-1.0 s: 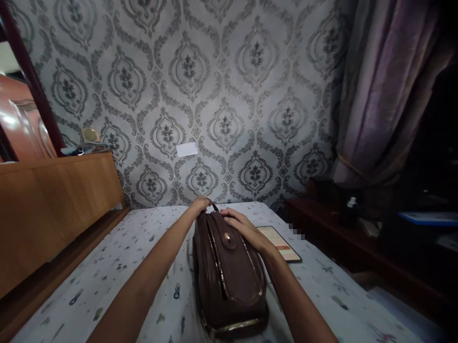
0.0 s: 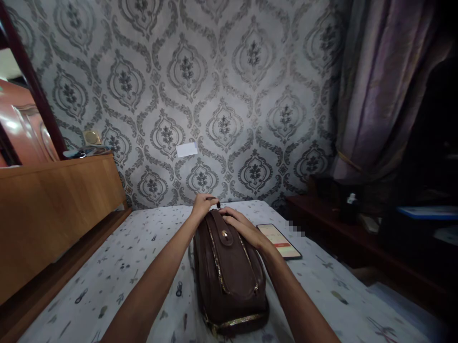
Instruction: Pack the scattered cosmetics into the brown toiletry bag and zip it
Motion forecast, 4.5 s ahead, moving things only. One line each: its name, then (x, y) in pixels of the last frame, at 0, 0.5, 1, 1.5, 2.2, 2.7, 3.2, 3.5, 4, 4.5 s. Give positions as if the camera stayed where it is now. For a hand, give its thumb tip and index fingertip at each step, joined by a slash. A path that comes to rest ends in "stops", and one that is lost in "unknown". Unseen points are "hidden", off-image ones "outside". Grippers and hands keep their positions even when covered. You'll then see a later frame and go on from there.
left hand: (218, 201)/(218, 204) (212, 203)/(213, 203) (211, 202)/(212, 203) (210, 197)/(213, 197) (215, 202)/(215, 202) (212, 210)/(216, 206) (212, 206)/(209, 212) (211, 202)/(208, 211) (217, 203)/(214, 209) (223, 203)/(223, 207)
right hand: (223, 217)/(217, 217) (223, 214)/(217, 214) (225, 243)/(226, 221) (222, 245)/(227, 220) (221, 246)/(228, 220) (231, 241)/(234, 222) (211, 259)/(225, 228) (210, 263)/(221, 231) (209, 265)/(219, 232) (210, 269)/(221, 234)

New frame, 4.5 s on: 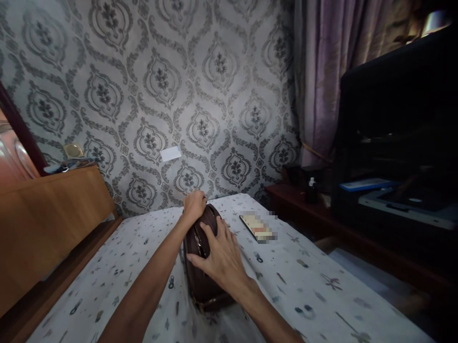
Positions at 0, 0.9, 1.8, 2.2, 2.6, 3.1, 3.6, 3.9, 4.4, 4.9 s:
left hand: (205, 198)/(205, 202) (210, 208)/(209, 210) (209, 203)/(209, 208) (207, 206)/(207, 206) (192, 206)/(192, 211) (190, 205)/(195, 207) (191, 206)/(196, 208) (190, 205)/(195, 210) (193, 213)/(198, 218) (190, 217)/(195, 222)
right hand: (194, 255)/(202, 225) (200, 248)/(204, 219) (211, 232)/(212, 220) (213, 231)/(217, 214) (208, 235)/(213, 216) (208, 235)/(212, 217) (198, 221)/(196, 214) (198, 222)/(195, 218) (197, 221)/(192, 219) (211, 226)/(205, 217)

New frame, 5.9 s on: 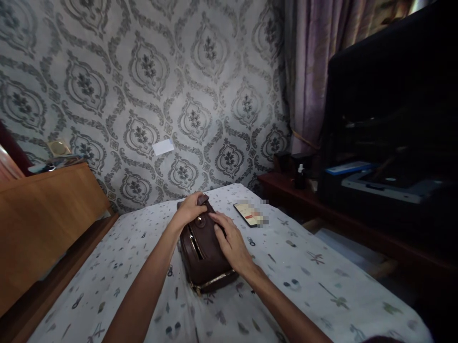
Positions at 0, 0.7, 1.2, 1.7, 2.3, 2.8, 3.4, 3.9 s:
left hand: (205, 208)/(208, 203) (208, 208)/(207, 203) (206, 201)/(205, 206) (207, 209)/(209, 204) (207, 203)/(202, 211) (210, 208)/(206, 219) (195, 214)/(197, 203) (189, 216)/(192, 211)
right hand: (217, 226)/(208, 215) (211, 221)/(204, 214) (213, 227)/(212, 229) (218, 228)/(215, 230) (217, 232)/(214, 214) (217, 233)/(215, 213) (215, 239)/(220, 218) (193, 251)/(209, 222)

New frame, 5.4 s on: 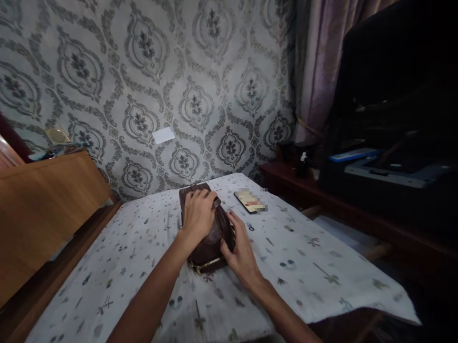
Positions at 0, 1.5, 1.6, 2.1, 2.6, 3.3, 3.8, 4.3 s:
left hand: (212, 204)/(218, 201) (190, 214)/(192, 208) (191, 214)/(194, 209) (195, 232)/(201, 224) (215, 218)/(221, 203) (214, 205)/(212, 211) (219, 213)/(216, 219) (213, 207)/(211, 212)
right hand: (223, 237)/(226, 214) (199, 237)/(217, 210) (200, 236)/(217, 210) (201, 237)/(217, 210) (225, 231)/(226, 215) (227, 228)/(225, 213) (228, 227)/(225, 211) (222, 228)/(225, 212)

